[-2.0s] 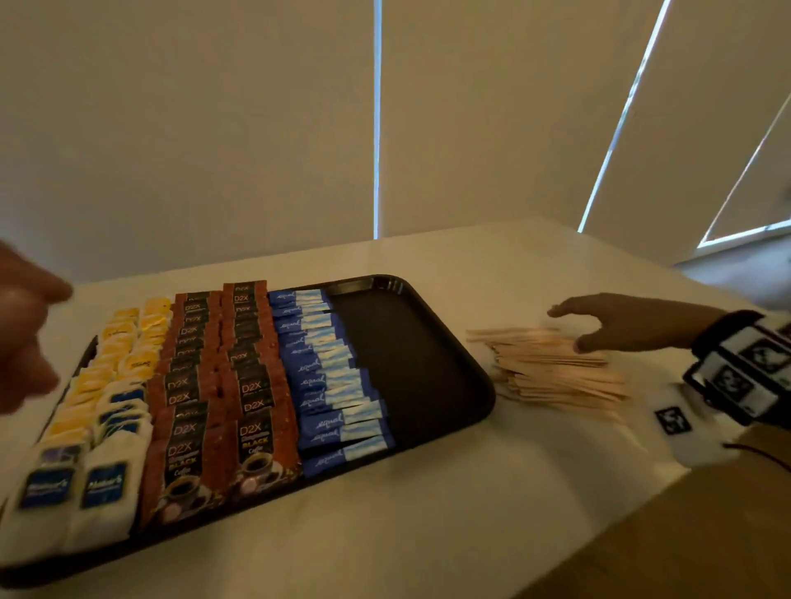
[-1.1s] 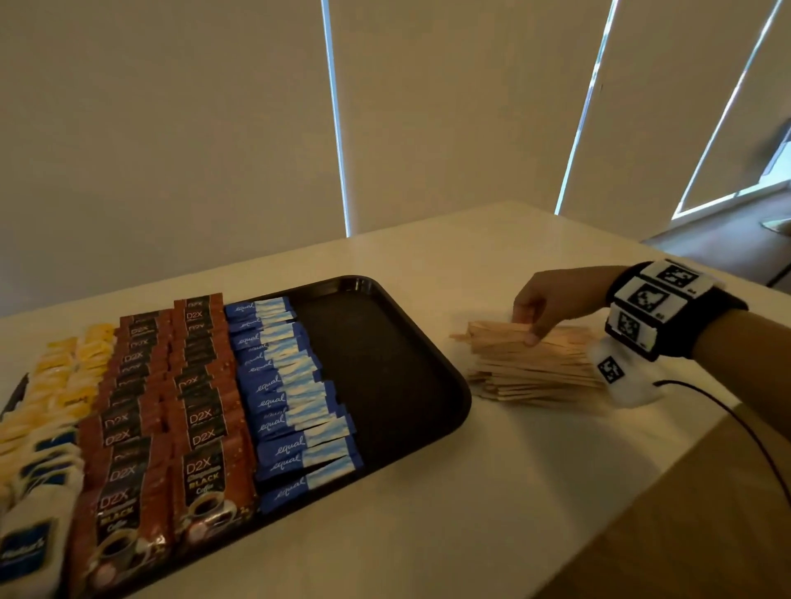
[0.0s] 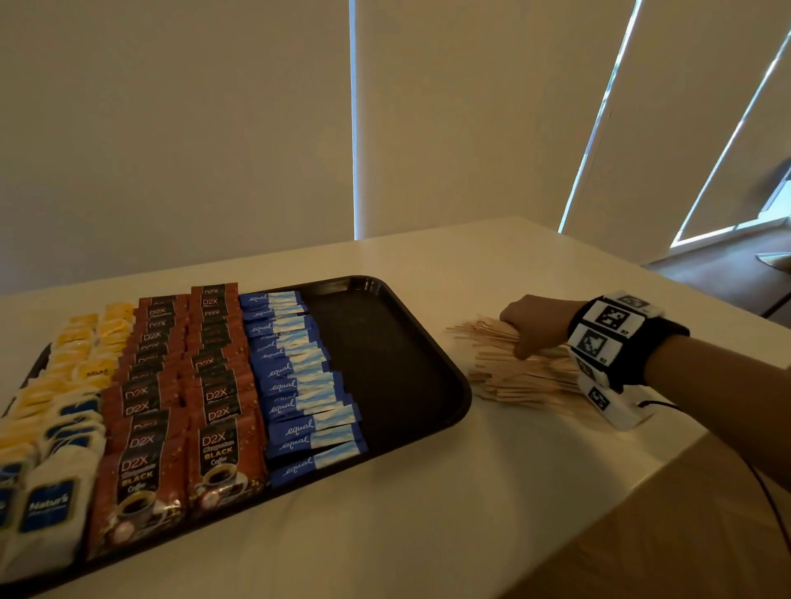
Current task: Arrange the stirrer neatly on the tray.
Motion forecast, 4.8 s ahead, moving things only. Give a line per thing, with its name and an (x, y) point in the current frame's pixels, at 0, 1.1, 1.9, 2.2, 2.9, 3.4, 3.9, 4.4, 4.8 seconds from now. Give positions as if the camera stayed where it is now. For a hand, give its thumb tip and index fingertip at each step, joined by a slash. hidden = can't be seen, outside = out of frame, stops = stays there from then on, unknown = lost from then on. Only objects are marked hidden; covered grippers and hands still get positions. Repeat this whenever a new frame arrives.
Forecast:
bundle of wooden stirrers: hidden hidden (129, 189) (163, 210) (151, 234) (191, 243) (177, 243) (178, 208) (171, 214)

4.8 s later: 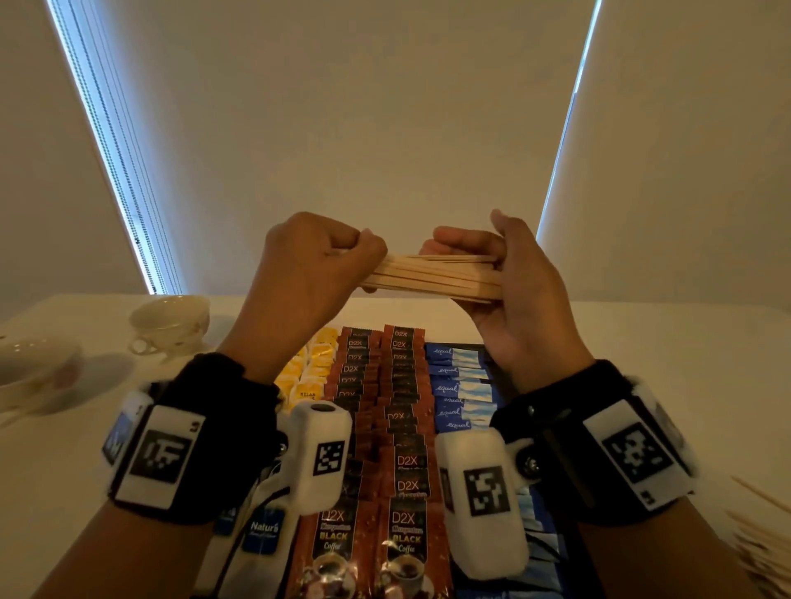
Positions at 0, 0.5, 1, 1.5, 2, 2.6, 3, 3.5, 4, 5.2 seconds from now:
bundle of wooden stirrers: (426, 277) (419, 277) (412, 267) (408, 288) (414, 297) (407, 303) (399, 319) (426, 296) (431, 300) (398, 297)
left hand: (379, 221)/(390, 272) (383, 217)/(391, 269) (341, 180)/(387, 220) (381, 240)/(388, 305) (410, 241)/(402, 303) (401, 314)/(383, 308) (423, 352)/(370, 361) (432, 339)/(387, 319) (432, 320)/(413, 296) (369, 256)/(369, 312)
right hand: (495, 215)/(437, 235) (444, 198)/(412, 253) (444, 298)/(453, 307) (418, 295)/(433, 299) (412, 296)/(416, 306) (404, 311)/(434, 313) (407, 305)/(434, 329) (504, 183)/(439, 218) (432, 208)/(408, 247) (401, 305)/(420, 322)

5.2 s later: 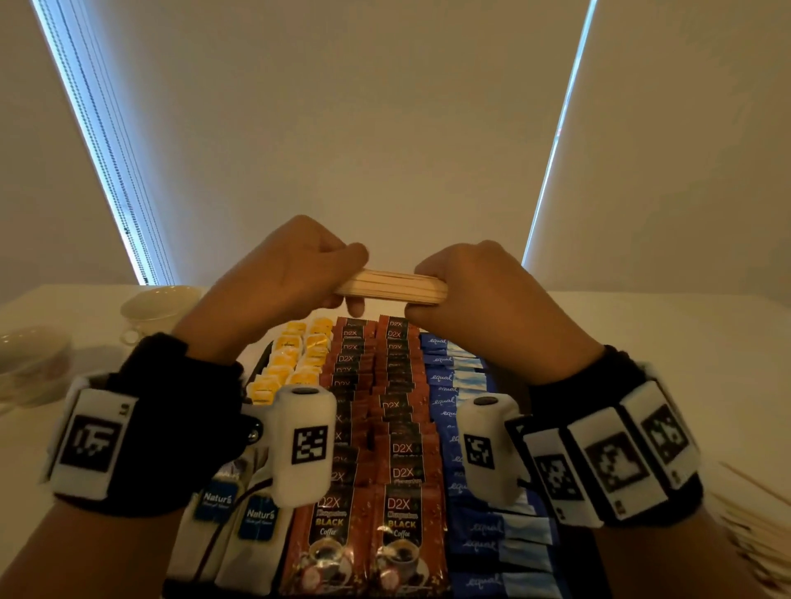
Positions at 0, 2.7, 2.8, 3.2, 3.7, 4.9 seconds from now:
bundle of wooden stirrers: (393, 287) (566, 427) stops
right hand: (396, 294)/(415, 310) (539, 414)/(569, 390) (538, 418)/(569, 390) (595, 400)/(611, 395) unknown

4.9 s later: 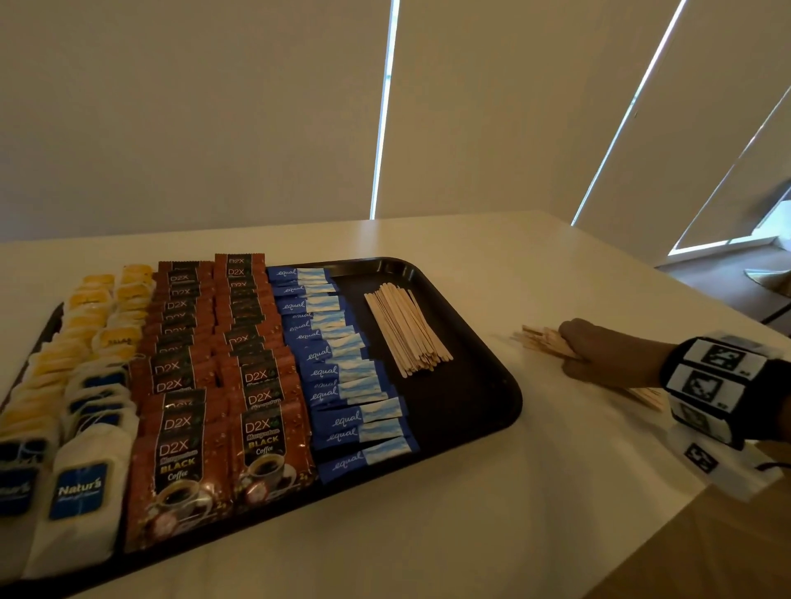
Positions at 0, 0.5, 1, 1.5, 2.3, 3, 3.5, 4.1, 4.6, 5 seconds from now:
bundle of wooden stirrers: hidden hidden hidden (255, 184) (223, 133) (210, 175) (152, 159) (137, 167) (205, 156) (184, 164)

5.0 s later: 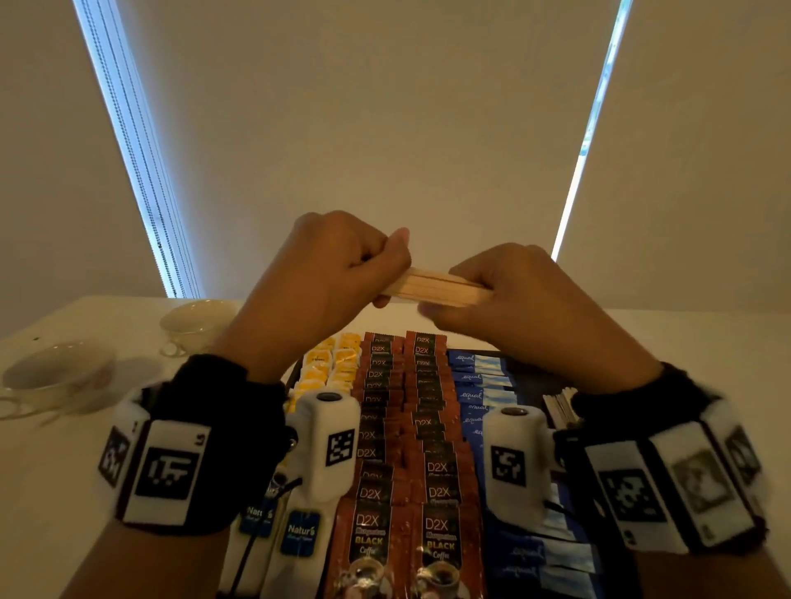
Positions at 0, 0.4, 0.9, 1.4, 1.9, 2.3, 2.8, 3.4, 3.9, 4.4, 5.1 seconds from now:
bundle of wooden stirrers: (433, 288) (404, 279) (414, 286) (470, 290) (422, 283) (491, 324) (570, 400) (620, 447) (624, 454) (622, 459) (621, 464)
left hand: (409, 227)/(400, 297) (367, 181)/(419, 223) (384, 232)/(381, 297) (419, 217)/(418, 292) (404, 213)/(388, 282) (503, 258)/(486, 308) (395, 183)/(414, 220) (396, 189)/(414, 237) (407, 207)/(416, 252) (412, 223)/(418, 259) (417, 228)/(417, 261)
right hand: (410, 310)/(425, 312) (414, 287)/(417, 294) (415, 215)/(422, 295) (489, 193)/(448, 240) (398, 285)/(425, 296) (498, 344)/(508, 353) unknown

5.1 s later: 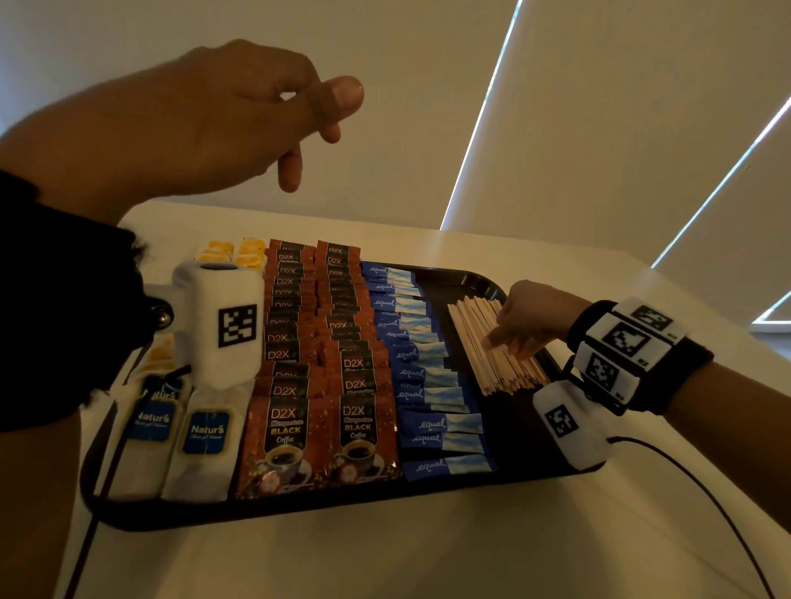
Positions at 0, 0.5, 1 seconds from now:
bundle of wooden stirrers: (510, 352) (521, 372) (521, 372)
right hand: (482, 344)/(500, 337) (453, 335)/(450, 344) (433, 358)/(415, 335)

